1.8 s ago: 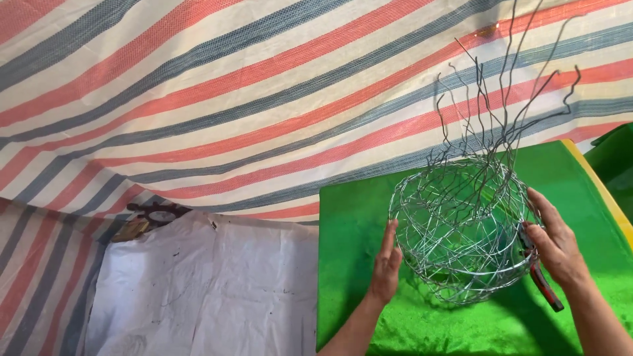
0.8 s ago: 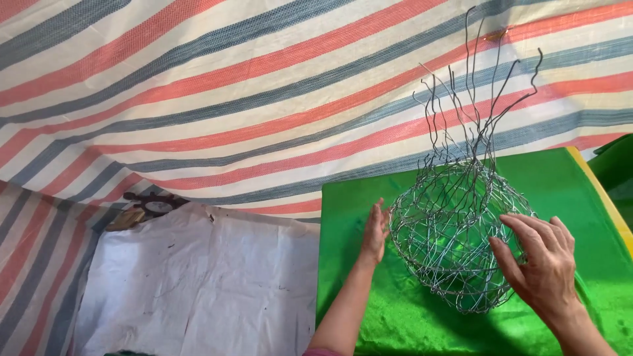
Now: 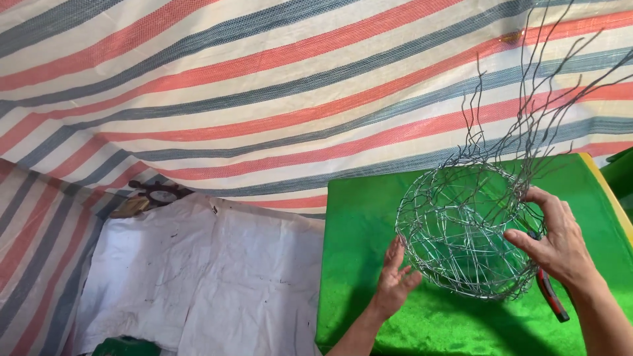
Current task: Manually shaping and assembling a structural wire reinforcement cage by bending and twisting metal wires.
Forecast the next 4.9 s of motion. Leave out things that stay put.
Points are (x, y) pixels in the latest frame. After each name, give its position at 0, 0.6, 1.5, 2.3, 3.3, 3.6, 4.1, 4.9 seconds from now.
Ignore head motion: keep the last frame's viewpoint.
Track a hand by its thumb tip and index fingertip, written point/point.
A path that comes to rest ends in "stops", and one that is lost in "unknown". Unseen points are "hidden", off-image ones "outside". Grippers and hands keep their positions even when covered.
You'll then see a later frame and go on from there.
silver wire cage with long loose ends: (469, 225) (460, 233) stops
left hand: (421, 270)/(401, 235) (395, 238)/(393, 226) (422, 222)/(410, 203) (420, 218)/(422, 214) (429, 213)/(424, 218) (426, 209)/(421, 213) (441, 235)/(426, 216) (436, 232)/(425, 216)
right hand: (509, 233)/(522, 196) (478, 243)/(487, 203) (472, 249)/(489, 204) stops

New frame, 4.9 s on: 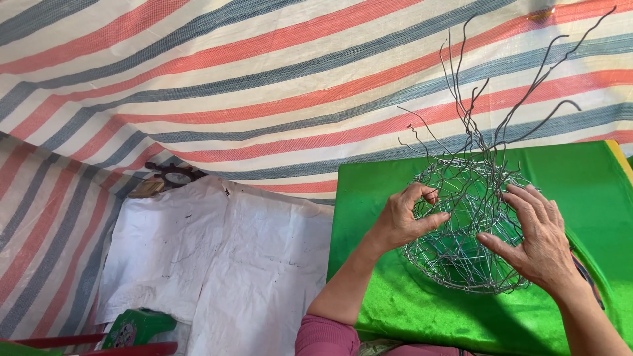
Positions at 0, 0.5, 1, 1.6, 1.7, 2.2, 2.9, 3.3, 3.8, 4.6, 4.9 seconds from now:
silver wire cage with long loose ends: (468, 222) (468, 221) (468, 222) (468, 222) (469, 222) (468, 222) (468, 222) (468, 223) (478, 221) stops
left hand: (445, 218)/(435, 200) (436, 211)/(432, 190) (437, 214)/(441, 198) (445, 213)/(443, 213) (446, 215)/(444, 209) (444, 216)/(437, 189) (432, 217)/(437, 209) (444, 217)/(439, 212) (450, 218)/(445, 206) (452, 225)/(449, 213) (453, 224)/(450, 214)
right hand: (484, 239)/(503, 195) (483, 239)/(504, 196) (482, 240)/(500, 195) (484, 240)/(504, 196) (483, 240)/(504, 195) (483, 240)/(503, 196) (482, 240)/(500, 196) (482, 239)/(499, 196) (466, 230)/(462, 200) (459, 215)/(461, 191) (457, 215)/(455, 199)

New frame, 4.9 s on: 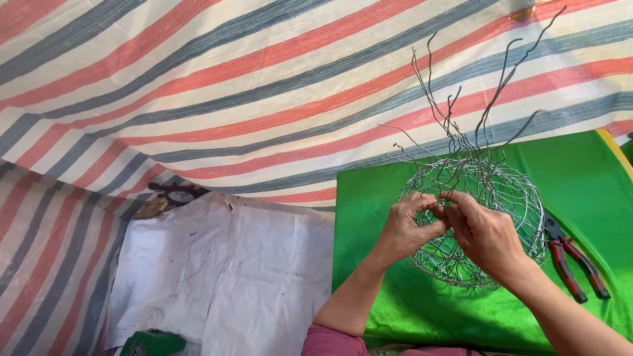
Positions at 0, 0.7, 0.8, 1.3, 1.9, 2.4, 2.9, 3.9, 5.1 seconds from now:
silver wire cage with long loose ends: (472, 220) (468, 216) (469, 215) (461, 215) stops
left hand: (446, 221)/(442, 212) (443, 220)/(430, 192) (433, 220)/(418, 190) (388, 210)/(399, 195) (449, 285)/(407, 232) (409, 256)/(397, 232) (430, 232)/(404, 182) (414, 170)/(425, 171) (425, 159)/(429, 152)
right hand: (450, 213)/(447, 197) (482, 222)/(496, 203) (486, 223)/(504, 200) (482, 232)/(497, 200) (497, 181)/(482, 164) (510, 193)/(514, 169) (485, 233)/(491, 208) stops

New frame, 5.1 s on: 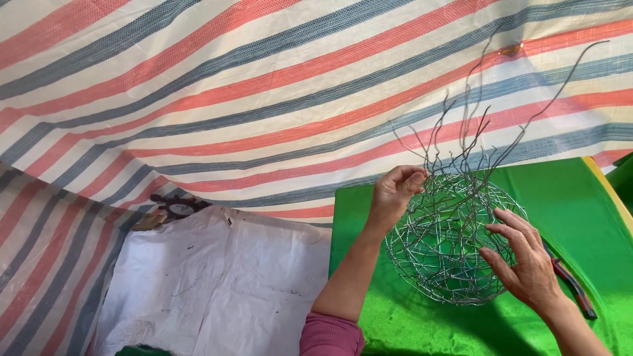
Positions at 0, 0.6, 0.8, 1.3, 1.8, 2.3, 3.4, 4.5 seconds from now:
left hand: (421, 179)/(425, 173) (415, 209)/(412, 216) (420, 218)/(421, 218) (429, 225)/(425, 223) (427, 223)/(428, 216) (431, 228)/(430, 221) (380, 219)/(391, 211) (403, 306)/(420, 298)
right hand: (483, 253)/(488, 227) (483, 254)/(487, 228) (483, 255)/(487, 227) (483, 254)/(488, 227) (483, 254)/(487, 226) (457, 224)/(452, 200) (525, 284)/(538, 258) (513, 186)/(497, 178)

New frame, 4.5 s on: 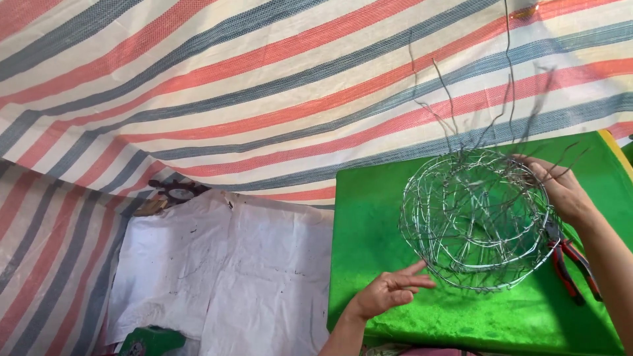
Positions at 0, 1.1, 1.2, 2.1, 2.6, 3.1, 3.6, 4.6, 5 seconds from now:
silver wire cage with long loose ends: (477, 218) (473, 217) (475, 217) (483, 222) (481, 227) (485, 237) (487, 235) (495, 238) (494, 238)
left hand: (413, 295)/(431, 285) (472, 253)/(477, 228) (467, 245)/(470, 223) (466, 219)/(460, 172) (492, 227)/(456, 151) (514, 197)/(479, 137) (496, 190)/(477, 147) (516, 208)/(456, 145) (497, 201)/(461, 147)
right hand: (531, 165)/(513, 156) (513, 232)/(511, 218) (511, 229)/(510, 217) (490, 211)/(495, 191) (480, 222)/(491, 193) (502, 254)/(530, 242) (495, 260)/(510, 250) stops

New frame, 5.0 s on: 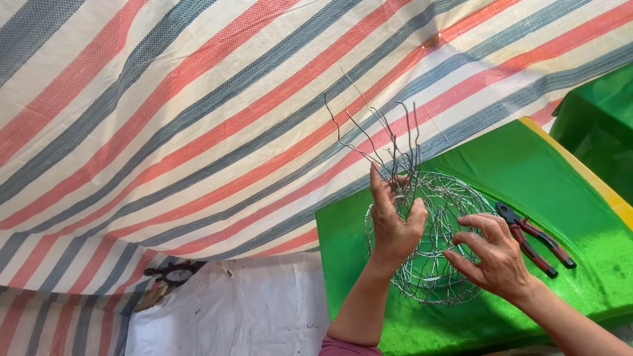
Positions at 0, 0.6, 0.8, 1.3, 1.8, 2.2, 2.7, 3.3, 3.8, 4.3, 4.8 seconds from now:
silver wire cage with long loose ends: (431, 233) (424, 233) (420, 235) (415, 235) (412, 232) (408, 225) (392, 211) (409, 214) (425, 216) (414, 217) (413, 213)
left hand: (419, 201)/(375, 165) (429, 204)/(378, 164) (424, 200)/(378, 161) (421, 198)/(391, 154) (422, 171)/(410, 136) (384, 136)/(392, 136) (343, 116)/(360, 117) (402, 123)/(414, 137) (428, 143)/(420, 123) (381, 165)/(356, 114) (367, 198)/(383, 199)
right hand: (446, 253)/(454, 241) (446, 235)/(453, 176) (430, 242)/(430, 191) (451, 239)/(453, 176) (458, 252)/(450, 199) (485, 228)/(488, 183) (500, 212)/(500, 183) (401, 195)/(405, 116) (421, 174)/(430, 170) (412, 157)/(409, 160) (404, 138)/(408, 153)

